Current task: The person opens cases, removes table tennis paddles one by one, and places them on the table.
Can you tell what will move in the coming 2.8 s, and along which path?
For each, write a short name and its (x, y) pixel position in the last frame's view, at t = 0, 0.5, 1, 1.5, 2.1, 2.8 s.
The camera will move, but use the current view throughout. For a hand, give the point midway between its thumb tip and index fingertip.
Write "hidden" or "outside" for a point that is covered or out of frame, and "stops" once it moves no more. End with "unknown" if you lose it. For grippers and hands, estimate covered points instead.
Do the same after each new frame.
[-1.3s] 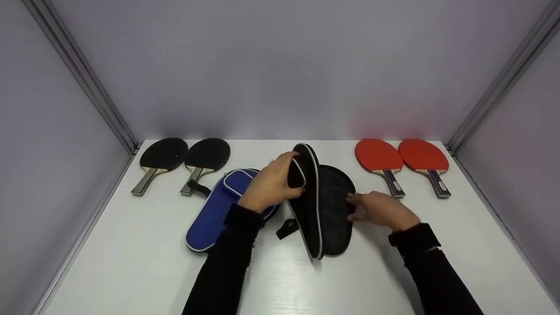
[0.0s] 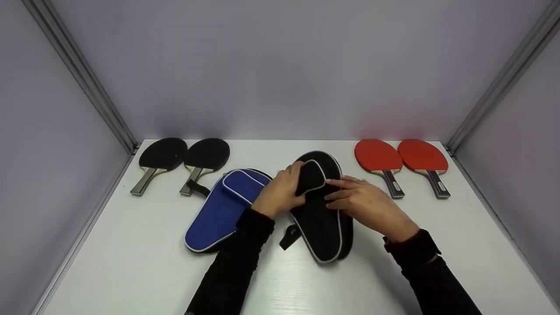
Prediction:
left hand: (304, 178) (308, 182) (320, 212) (317, 219) (316, 214) unknown
right hand: (335, 205) (345, 204) (347, 207) (346, 214) (334, 246) unknown

